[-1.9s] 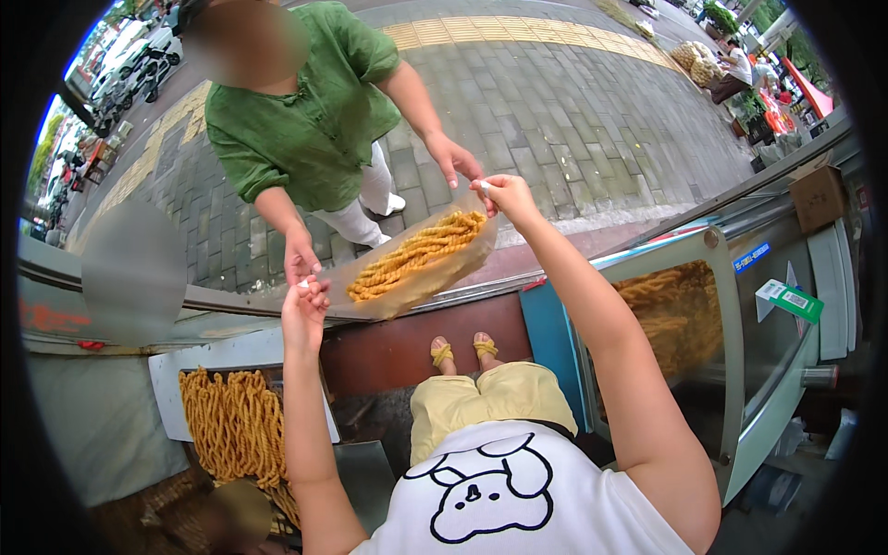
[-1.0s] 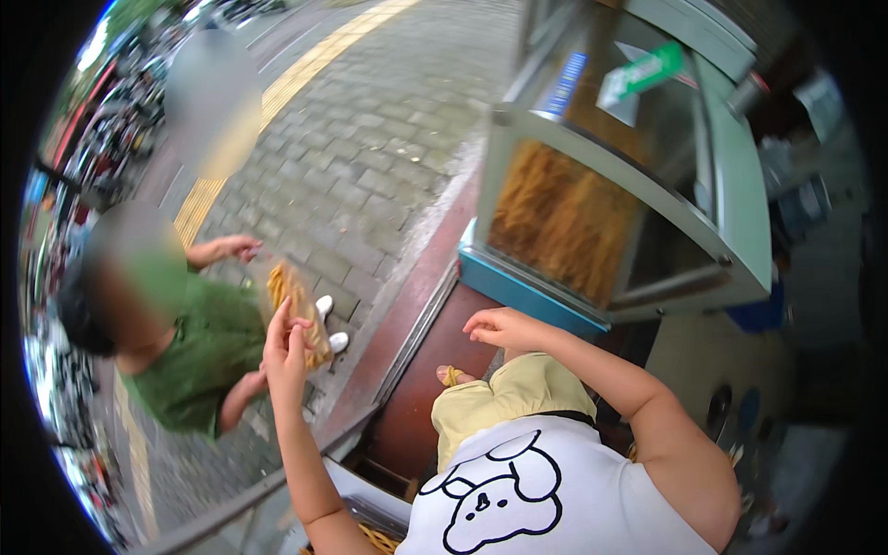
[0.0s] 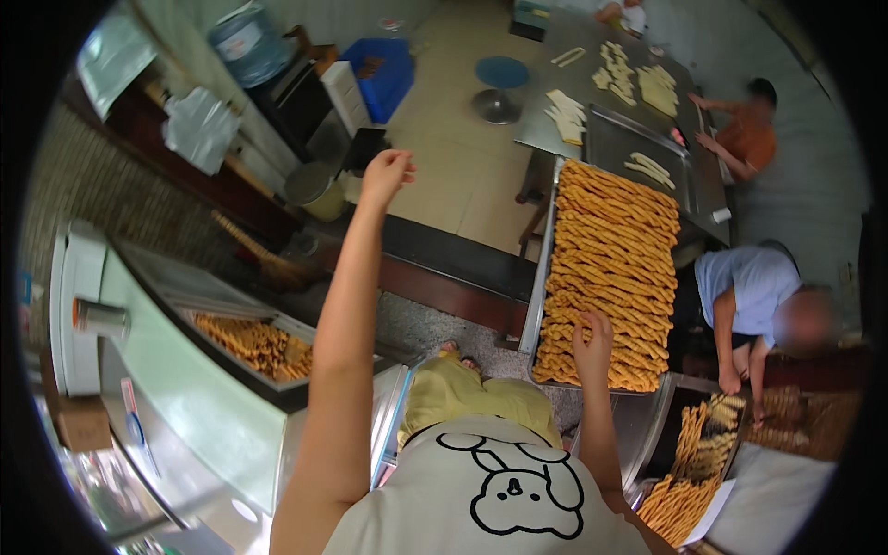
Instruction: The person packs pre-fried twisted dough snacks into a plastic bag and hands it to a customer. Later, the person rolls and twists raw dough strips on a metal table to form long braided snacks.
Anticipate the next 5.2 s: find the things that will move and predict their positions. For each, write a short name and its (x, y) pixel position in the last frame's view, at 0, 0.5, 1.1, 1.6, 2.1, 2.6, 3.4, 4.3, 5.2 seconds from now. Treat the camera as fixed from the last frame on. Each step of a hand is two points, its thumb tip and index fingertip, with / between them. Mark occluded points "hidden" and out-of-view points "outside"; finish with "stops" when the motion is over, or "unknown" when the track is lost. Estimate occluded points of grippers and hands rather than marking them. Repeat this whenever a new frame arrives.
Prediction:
translucent plastic carrier bag: hidden hidden hidden hidden (108, 74) (86, 122) (245, 205) (483, 430) (472, 503)
left hand: (406, 152)/(410, 157) (344, 150)/(346, 155) (266, 137)/(267, 142) (189, 90)/(190, 97) (129, 66)/(121, 64) (120, 76)/(110, 81) (287, 157)/(277, 170) (537, 418)/(540, 416) (511, 512)/(505, 511)
right hand: (579, 329)/(587, 317) (587, 333)/(605, 317) (595, 342)/(615, 329) (570, 172)/(572, 148) (444, 104)/(435, 85) (400, 82)/(391, 72) (265, 213)/(255, 226) (461, 437)/(458, 458) (504, 517)/(483, 508)

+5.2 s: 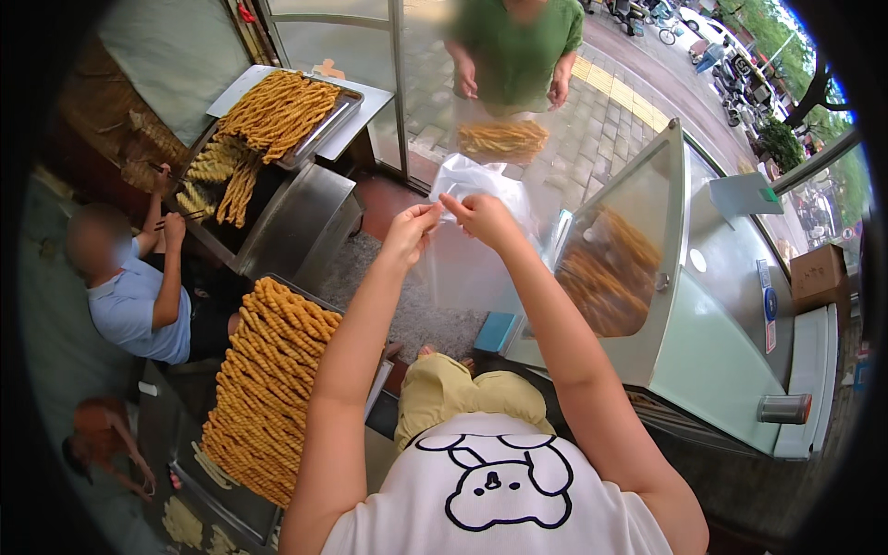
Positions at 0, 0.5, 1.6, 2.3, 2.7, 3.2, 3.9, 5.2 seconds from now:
translucent plastic carrier bag: (475, 229) (501, 210) (528, 113) (508, 117) (500, 143) (503, 148) (492, 145) (499, 168)
left hand: (437, 206)/(442, 208) (449, 156)/(458, 162) (487, 96)/(496, 102) (397, 112)/(400, 112) (484, 131)/(474, 118) (428, 178)/(428, 181) (428, 113)/(428, 116) (419, 112)/(421, 119)
right hand: (447, 205)/(464, 218) (503, 158)/(508, 182) (551, 116)/(549, 130) (595, 166)/(601, 165) (529, 145)/(529, 139) (548, 205)/(547, 202) (566, 129)/(567, 135) (599, 183)/(597, 185)

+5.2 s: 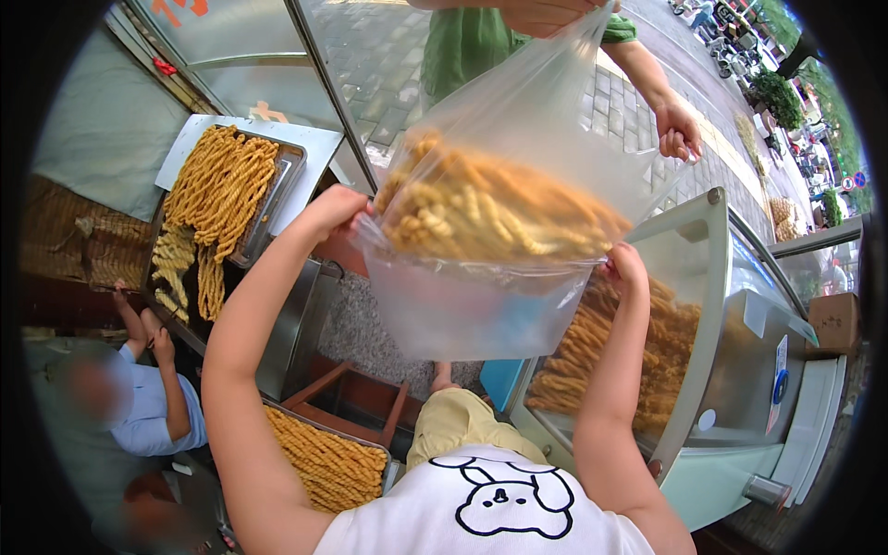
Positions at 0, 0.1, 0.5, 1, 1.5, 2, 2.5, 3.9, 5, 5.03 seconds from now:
clear bag of fried dough twists: (497, 201) (497, 201) (497, 201) (497, 201) (497, 201) (519, 145) (498, 125) (736, 306) hidden hidden
translucent plastic carrier bag: (479, 298) (480, 274) (512, 205) (533, 163) (527, 161) (500, 177) (494, 147) (731, 311) hidden hidden
left hand: (365, 202)/(369, 213) (374, 168)/(377, 179) (428, 107)/(439, 106) (451, 83)/(443, 79) (433, 58)/(432, 62) (403, 151)/(391, 157) (410, 77)/(411, 75) (508, 193)/(515, 178) outside/(405, 553) outside/(409, 554)
right hand: (606, 245)/(604, 249) (605, 228)/(602, 229) (594, 231)/(588, 219) (608, 199)/(613, 183) (611, 169)/(609, 165) (604, 165)/(604, 165) (606, 131)/(600, 134) (813, 241)/(806, 221) (681, 453)/(688, 442) (678, 453)/(685, 441)

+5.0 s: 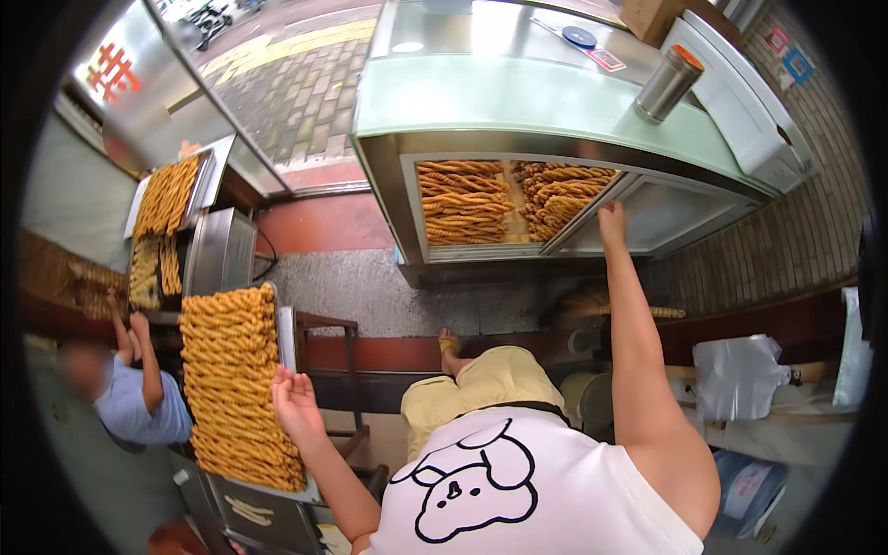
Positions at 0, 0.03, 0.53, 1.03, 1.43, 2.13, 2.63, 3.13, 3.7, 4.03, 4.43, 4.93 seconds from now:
sliding glass display case door: (658, 216) (656, 217) (541, 246) (512, 365) outside stops
left hand: (285, 381)/(280, 367) (292, 385)/(287, 372) (347, 462)/(336, 452) (450, 528)/(437, 526) outside outside outside outside outside outside outside outside
right hand: (602, 206)/(607, 198) (597, 207)/(600, 198) (476, 206)/(472, 188) (418, 216)/(416, 195) (415, 466)/(412, 465) (393, 544)/(397, 540) outside outside outside outside outside outside

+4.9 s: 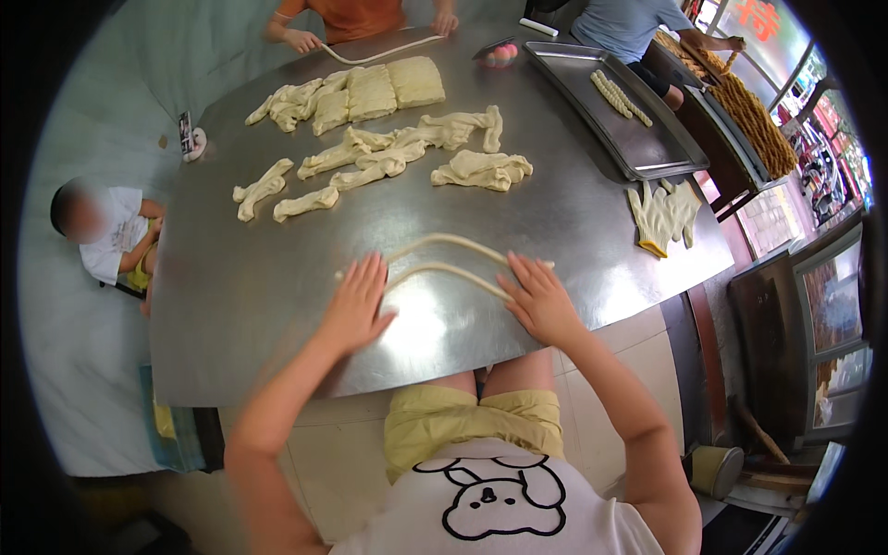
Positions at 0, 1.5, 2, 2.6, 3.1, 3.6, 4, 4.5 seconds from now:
long folded raw dough strip: (444, 255) (449, 290) (453, 255) (469, 274) (465, 301) (462, 291) (465, 295) (468, 260)
left hand: (391, 302)/(380, 261) (398, 300)/(387, 277) (402, 271)/(391, 247) (425, 308)/(421, 271) (427, 330)/(425, 295) (429, 304)/(424, 275) (441, 308)/(438, 280) (456, 266)/(447, 239)
right hand: (516, 285)/(512, 272) (541, 270)/(536, 260) (533, 261)/(530, 240) (533, 287)/(531, 274) (542, 302)/(535, 289) (542, 296)/(540, 282) (551, 294)/(546, 276) (550, 275)/(548, 261)

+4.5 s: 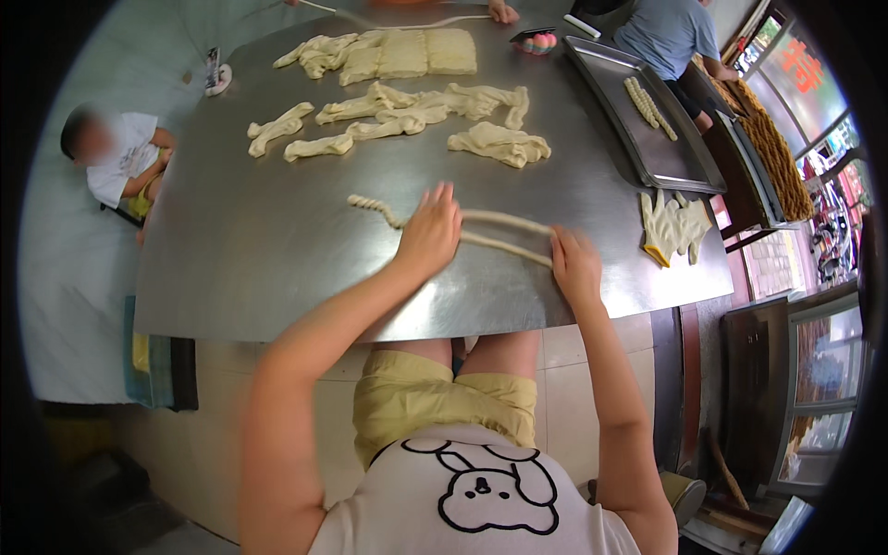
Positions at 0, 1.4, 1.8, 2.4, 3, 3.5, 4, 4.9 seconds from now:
long folded raw dough strip: (472, 229) (468, 243) (458, 232) (457, 258) (462, 222) (458, 228) (453, 244) (454, 253)
left hand: (458, 232)/(455, 204) (481, 267)/(488, 234) (490, 252)/(495, 219) (493, 306)/(494, 270) (523, 249)/(522, 213) (531, 281)/(537, 242) (539, 318)/(545, 276) (553, 313)/(563, 269)
right hand: (551, 260)/(551, 246) (554, 260)/(553, 245) (557, 253)/(556, 238) (557, 288)/(558, 271) (564, 250)/(565, 234) (570, 259)/(570, 243) (575, 285)/(574, 270) (581, 283)/(579, 271)

